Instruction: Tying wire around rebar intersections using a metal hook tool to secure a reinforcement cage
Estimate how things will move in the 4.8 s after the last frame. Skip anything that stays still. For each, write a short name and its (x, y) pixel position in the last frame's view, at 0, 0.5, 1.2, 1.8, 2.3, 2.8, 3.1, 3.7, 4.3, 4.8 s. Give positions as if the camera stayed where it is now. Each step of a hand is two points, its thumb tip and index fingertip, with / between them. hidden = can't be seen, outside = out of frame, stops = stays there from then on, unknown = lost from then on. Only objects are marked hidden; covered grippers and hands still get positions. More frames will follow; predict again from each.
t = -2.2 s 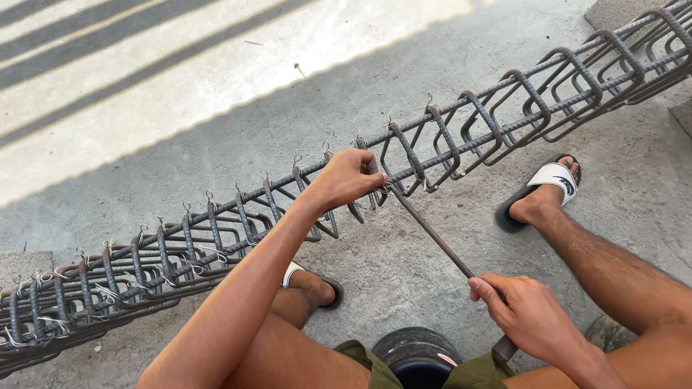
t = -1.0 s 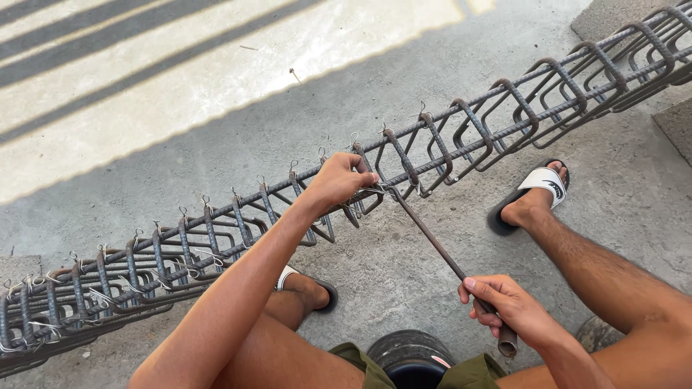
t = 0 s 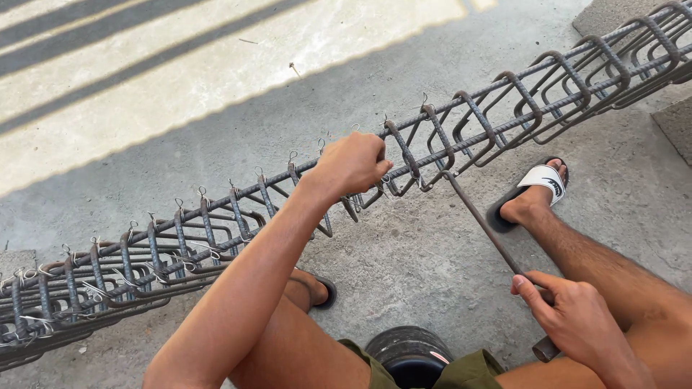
metal hook tool with T-handle: (501, 249) (480, 257) (465, 243) (470, 249) (465, 255) (453, 259) (452, 257) (482, 230) (508, 109) (487, 109)
short thin tie wire: hidden hidden (414, 174) (411, 174) (412, 176) (408, 172) (408, 172) (392, 174) (372, 176) (372, 176)
left hand: (387, 164)/(373, 176) (416, 184)/(409, 187) (400, 163)/(400, 170) (414, 163)/(397, 170) (413, 162)/(399, 168) (409, 161)/(398, 165) (409, 162)/(397, 167) (416, 161)/(388, 169) (355, 136)/(345, 158) (350, 165)/(338, 179)
right hand: (522, 287)/(520, 296) (498, 292)/(495, 307) (483, 283)/(482, 299) (491, 278)/(480, 300) (498, 286)/(488, 291) (488, 296)/(482, 304) (477, 286)/(475, 304) (493, 268)/(480, 286) (526, 140)/(520, 119) (509, 142)/(503, 122)

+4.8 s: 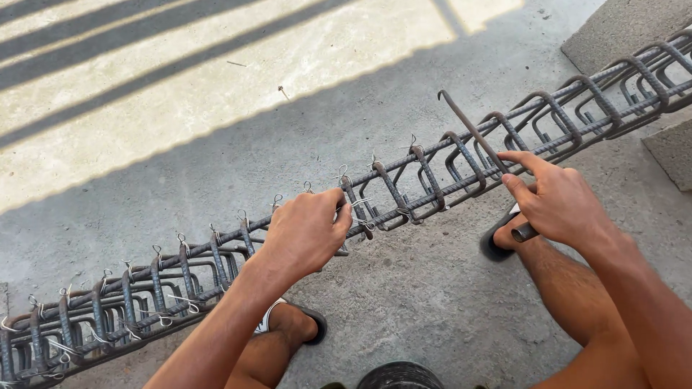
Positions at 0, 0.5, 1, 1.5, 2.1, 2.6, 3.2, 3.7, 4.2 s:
metal hook tool with T-handle: (487, 148) (472, 129) (480, 132) stops
short thin tie wire: (358, 203) (390, 199) (432, 199) (462, 195) (444, 212) (431, 207) (438, 204) (440, 202) hidden
left hand: (345, 208)/(332, 221) (372, 204)/(377, 222) (424, 198)/(432, 211) (420, 181)/(409, 182) (406, 180)/(394, 187) (401, 196)/(398, 197) (405, 201)/(401, 199) (414, 199)/(405, 196) (440, 194)/(414, 197)
right hand: (510, 181)/(502, 158) (488, 162)/(487, 135) (446, 202)/(441, 202) (486, 205)/(482, 205) (451, 223)/(444, 218) (440, 218)/(433, 214) (447, 213)/(440, 224) (449, 207)/(449, 227) (449, 196)/(453, 223)

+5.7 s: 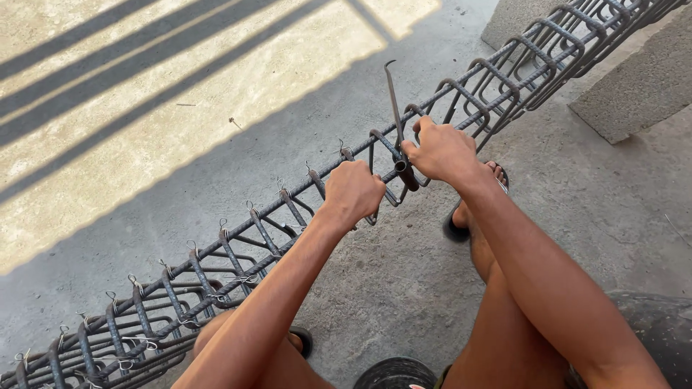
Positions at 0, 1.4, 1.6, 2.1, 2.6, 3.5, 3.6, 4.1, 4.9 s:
metal hook tool with T-handle: (398, 124) (463, 121) (480, 210) (416, 269) (400, 273) (416, 263) (414, 259) (405, 263) (404, 259)
right hand: (408, 142)/(418, 134) (477, 168)/(464, 169) (514, 250)/(491, 254) (437, 305)/(410, 287) (411, 316)/(392, 294) (435, 310)/(441, 304) (433, 311)/(436, 299) (422, 314)/(416, 308) (419, 311)/(410, 304)

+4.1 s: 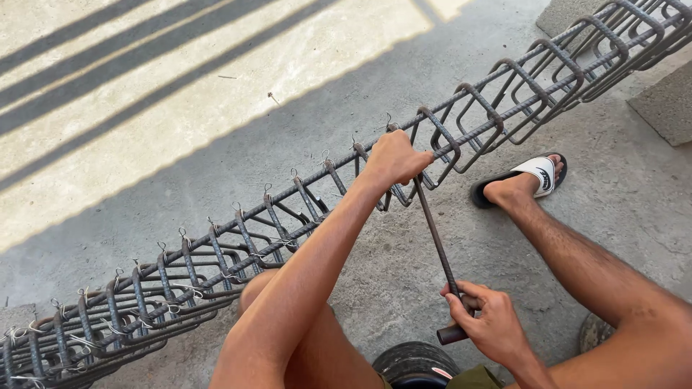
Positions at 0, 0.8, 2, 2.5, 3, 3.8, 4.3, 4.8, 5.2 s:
metal hook tool with T-handle: (440, 251) (438, 245) (458, 243) (454, 252) (449, 293) (441, 301) (445, 279) (462, 265) (499, 193)
left hand: (420, 159)/(411, 173) (420, 152)/(410, 169) (410, 149)/(411, 158) (404, 151)/(403, 154) (426, 158)/(415, 153) (410, 158)/(406, 131) (396, 156)/(388, 149) (378, 141)/(383, 136) (398, 148)/(403, 153)
right hand: (451, 304)/(444, 298) (448, 301)/(439, 293) (491, 291)/(487, 282) (486, 295)/(467, 293) (473, 328)/(461, 331) (457, 329)/(449, 335) (456, 308)/(446, 310) (473, 311)/(461, 307) (537, 259)/(525, 234)

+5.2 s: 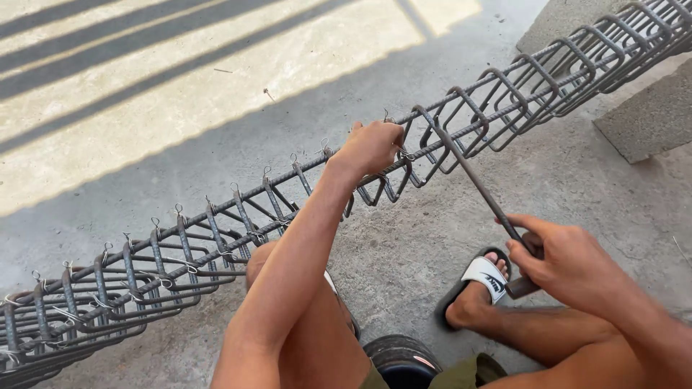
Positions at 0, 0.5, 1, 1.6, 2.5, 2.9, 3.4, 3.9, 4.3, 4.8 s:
metal hook tool with T-handle: (483, 191) (439, 135) (408, 152) (408, 137) (396, 198) (400, 202) (433, 143) (435, 130) (442, 127) (435, 129)
short thin tie wire: (403, 156) (403, 156) (401, 171) (399, 178) (397, 180) (397, 180) (397, 180) (403, 180) (399, 177) (396, 177)
left hand: (390, 148)/(395, 153) (385, 171)/(391, 155) (399, 197)/(393, 175) (398, 191)/(388, 170) (331, 128)/(328, 126) (357, 125)/(356, 122) (380, 146)/(375, 144) (394, 180)/(392, 182) (392, 174)/(390, 174) (395, 175)/(393, 175)
right hand: (516, 251)/(505, 229) (459, 171)/(450, 146) (440, 175)/(419, 154) (435, 167)/(419, 144) (420, 238)/(407, 207) (428, 241)/(412, 210) (448, 189)/(440, 158) (451, 168)/(441, 142) (457, 165)/(448, 141) (457, 167)/(448, 142)

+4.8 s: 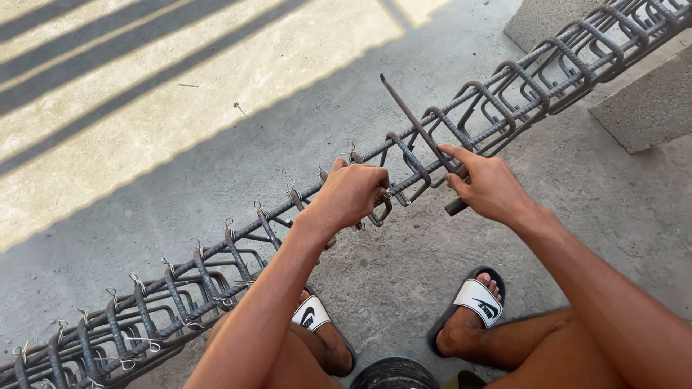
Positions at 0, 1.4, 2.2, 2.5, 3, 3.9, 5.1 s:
metal hook tool with T-handle: (426, 137) (432, 137) (432, 136) (433, 136) (434, 135) (447, 152) (513, 245)
left hand: (384, 192)/(382, 191) (388, 184)/(382, 180) (379, 179)/(372, 178) (375, 183)/(372, 179) (375, 180)/(370, 180) (388, 187)/(381, 173) (364, 196)/(360, 189)
right hand: (451, 180)/(441, 150) (397, 200)/(398, 193) (464, 177)/(462, 156) (460, 182)/(463, 155) (461, 183)/(462, 155) (458, 194)/(463, 192) (544, 272)/(531, 265)

